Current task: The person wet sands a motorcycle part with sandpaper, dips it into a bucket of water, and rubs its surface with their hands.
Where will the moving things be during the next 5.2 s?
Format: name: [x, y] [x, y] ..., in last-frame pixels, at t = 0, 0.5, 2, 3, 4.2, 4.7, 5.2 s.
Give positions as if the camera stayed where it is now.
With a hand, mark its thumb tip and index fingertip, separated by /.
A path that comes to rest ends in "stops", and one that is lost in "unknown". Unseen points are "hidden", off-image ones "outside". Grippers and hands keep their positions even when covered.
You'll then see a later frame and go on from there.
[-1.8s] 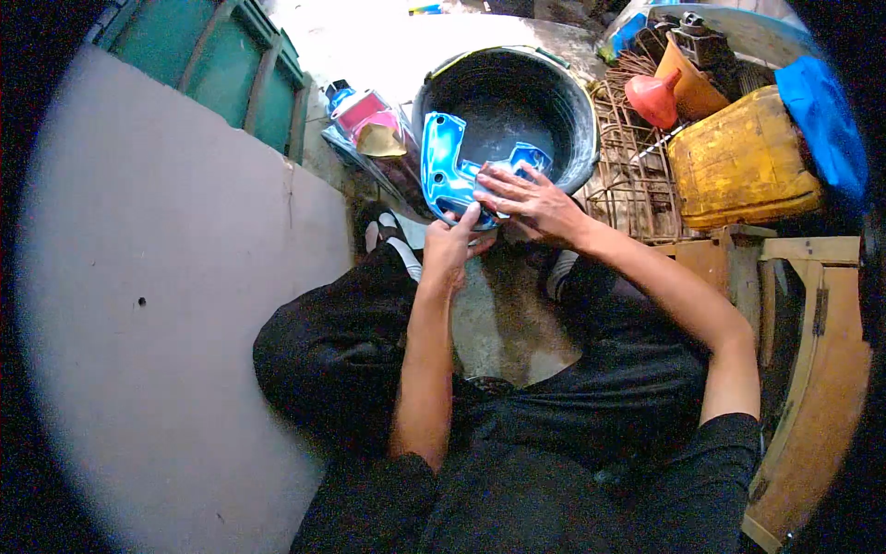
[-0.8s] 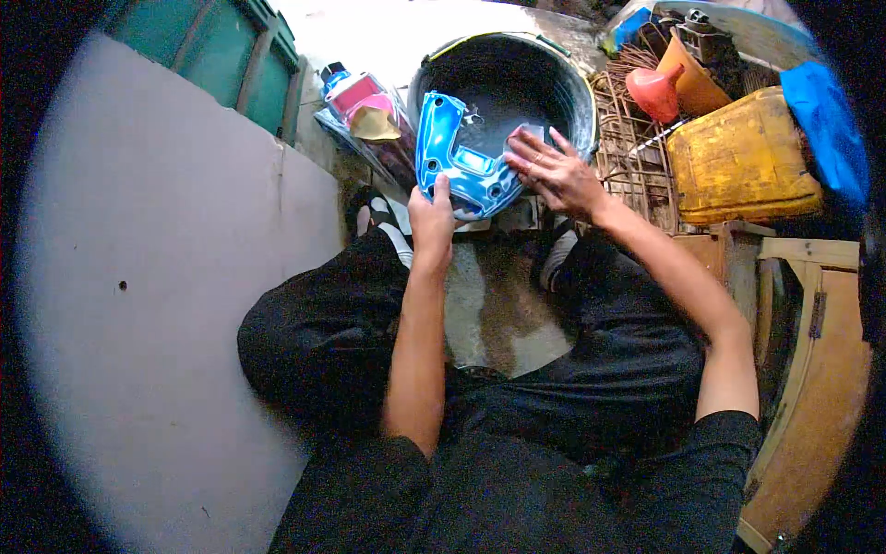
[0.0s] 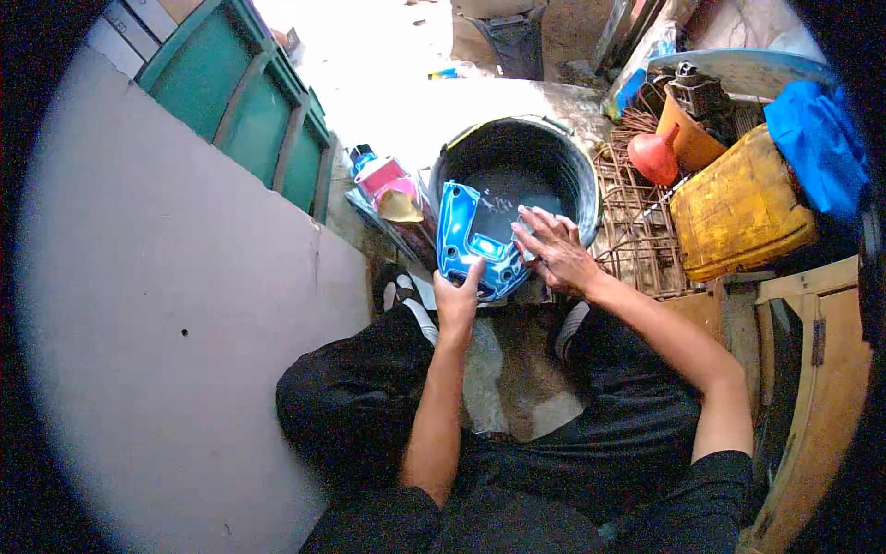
small red-grey sandpaper piece: [532, 224] [522, 269] [542, 216] [523, 225] [549, 235] [551, 230] [543, 243]
right hand: [529, 258]/[516, 226] [533, 268]/[506, 239] [535, 234]/[534, 213] [507, 235]/[533, 211] [535, 248]/[553, 224] [540, 244]/[556, 223] [532, 259]/[550, 235]

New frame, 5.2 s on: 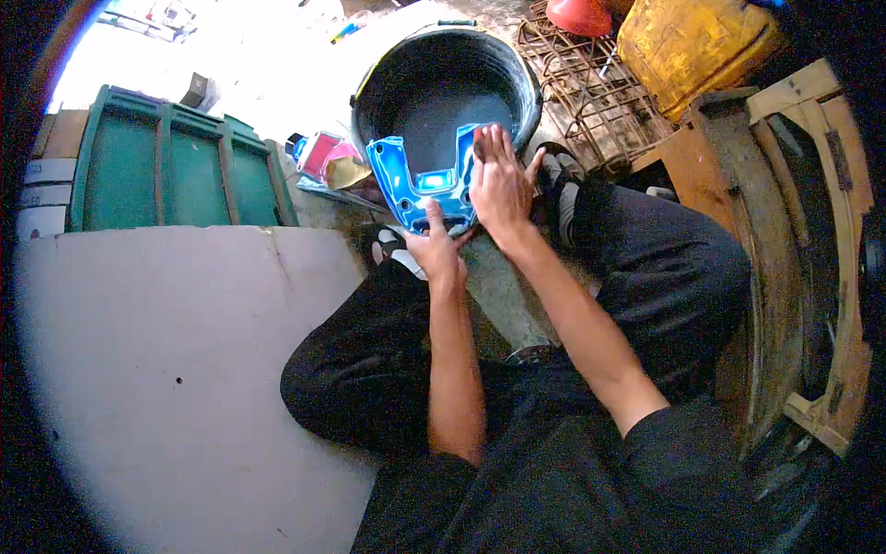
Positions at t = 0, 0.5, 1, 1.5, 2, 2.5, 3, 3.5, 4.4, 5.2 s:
small red-grey sandpaper piece: [480, 138] [483, 135] [485, 135] [480, 139] [485, 127] [483, 137] [479, 127] [476, 149] [490, 119] [487, 141]
right hand: [476, 160]/[486, 128] [478, 152]/[486, 123] [481, 152]/[489, 124] [479, 157]/[484, 129] [482, 147]/[491, 120] [486, 154]/[495, 123] [477, 148]/[486, 120] [478, 164]/[487, 129] [485, 139]/[490, 112] [480, 153]/[481, 126]

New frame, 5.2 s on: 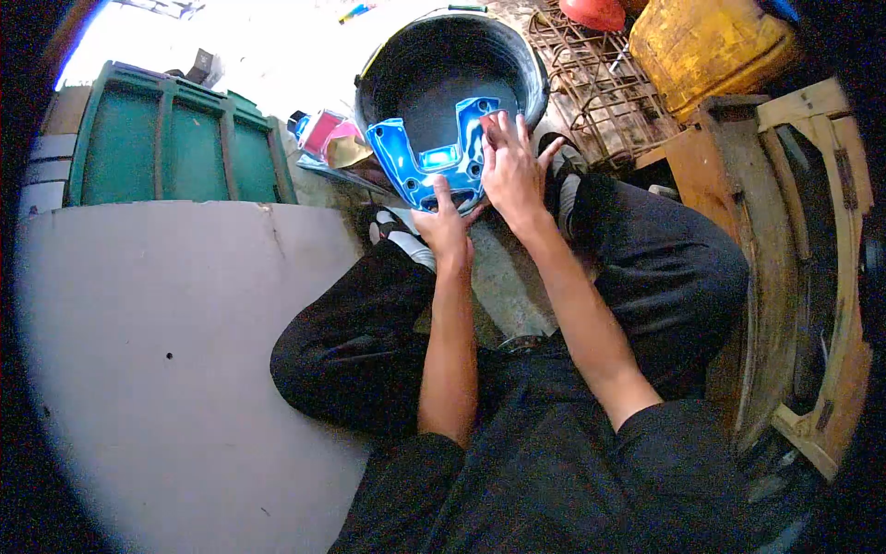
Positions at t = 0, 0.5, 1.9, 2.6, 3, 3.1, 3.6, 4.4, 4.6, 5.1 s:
small red-grey sandpaper piece: [491, 129] [485, 126] [472, 129] [458, 153] [458, 190] [456, 184] [466, 170] [454, 103] [458, 142] [455, 111]
left hand: [438, 175]/[434, 178] [439, 177]/[434, 175] [466, 159]/[414, 143] unknown
right hand: [484, 140]/[487, 113] [480, 143]/[482, 112] [471, 151]/[463, 120] [467, 172]/[453, 133] [462, 197]/[450, 171] [464, 197]/[451, 170] [466, 188]/[459, 157] [454, 124]/[458, 90] [458, 164]/[459, 128] [458, 135]/[460, 101]

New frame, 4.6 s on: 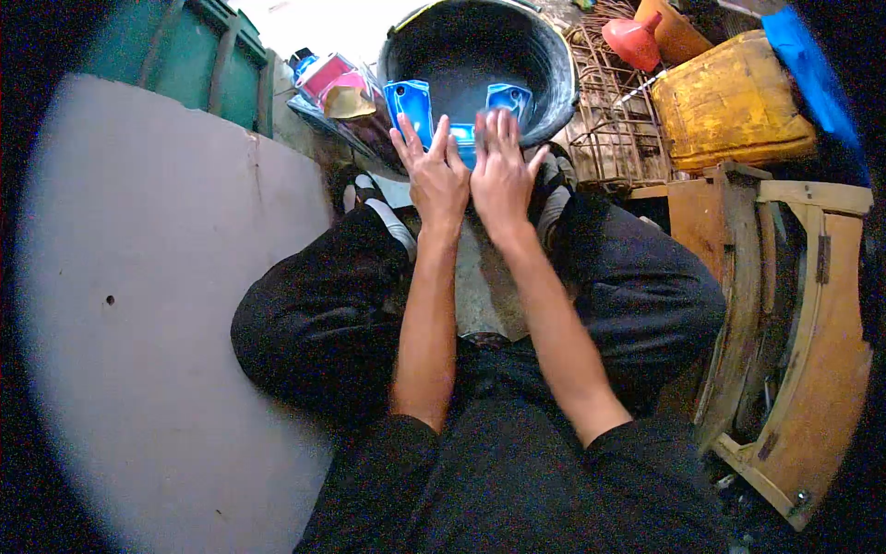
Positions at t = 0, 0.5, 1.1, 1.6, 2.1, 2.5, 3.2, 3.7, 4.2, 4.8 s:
small red-grey sandpaper piece: [485, 125] [492, 93] [495, 90] [493, 81] [496, 114] [495, 137] [488, 158] [496, 88] [498, 85] [495, 103]
right hand: [478, 146]/[489, 111] [487, 118]/[499, 86] [492, 114]/[499, 86] [486, 104]/[497, 75] [492, 129]/[501, 102] [485, 156]/[495, 123] [483, 174]/[490, 141] [489, 109]/[497, 86] [493, 106]/[505, 81] [491, 116]/[501, 92]

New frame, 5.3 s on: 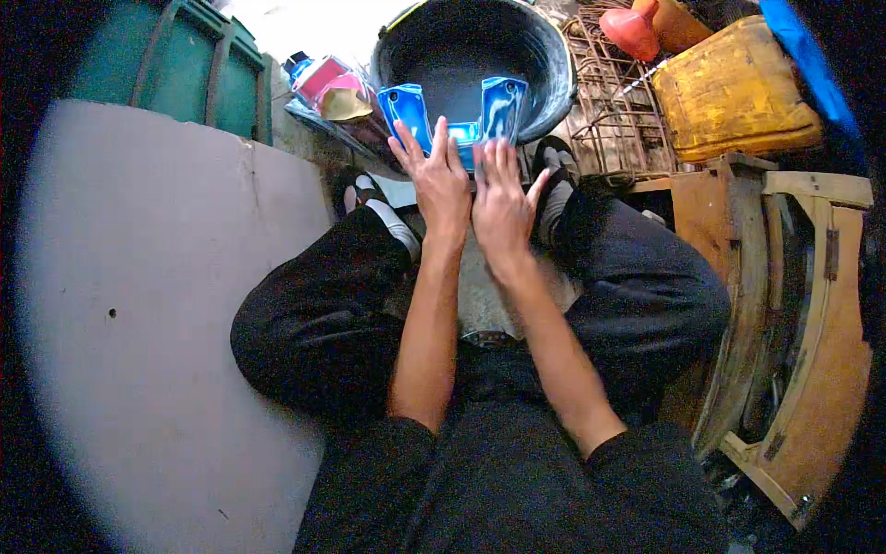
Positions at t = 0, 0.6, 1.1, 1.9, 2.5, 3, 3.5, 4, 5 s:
small red-grey sandpaper piece: [485, 154] [487, 141] [495, 130] [482, 89] [491, 111] [486, 144] [490, 85] [492, 88] [490, 132]
right hand: [482, 169]/[490, 137] [483, 155]/[492, 124] [490, 143]/[502, 114] [476, 110]/[488, 82] [485, 126]/[500, 97] [492, 156]/[498, 122] [487, 108]/[499, 78] [488, 112]/[496, 81] [485, 152]/[492, 116]

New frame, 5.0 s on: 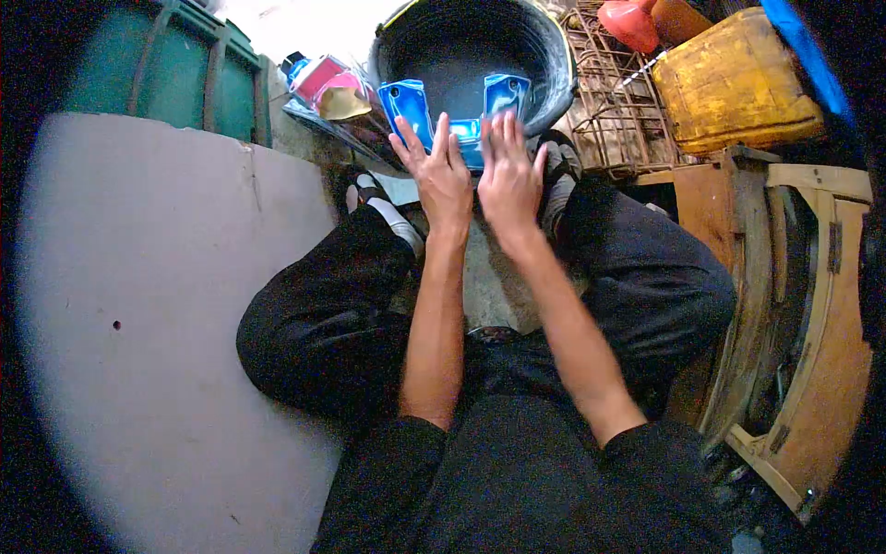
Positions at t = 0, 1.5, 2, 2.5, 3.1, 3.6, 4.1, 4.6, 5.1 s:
blue U-shaped motorcycle cover: [464, 138] [465, 138] [469, 138] [472, 138] [472, 130] [470, 132] [470, 118] stops
small red-grey sandpaper piece: [490, 127] [490, 128] [499, 130] [517, 128] [486, 115] [394, 122] [449, 127] [442, 129] [438, 111]
left hand: [455, 137]/[444, 117] [457, 137]/[445, 117] [456, 136]/[443, 118] [476, 152]/[456, 127] [486, 148]/[478, 127] [413, 131]/[399, 139] [473, 145]/[456, 118] [477, 146]/[458, 115] [466, 122]/[445, 104]
right hand: [486, 148]/[492, 111] [491, 147]/[497, 113] [498, 149]/[506, 116] [516, 148]/[518, 125] [500, 142]/[487, 125] [484, 111]/[494, 89] [477, 108]/[485, 104] stops

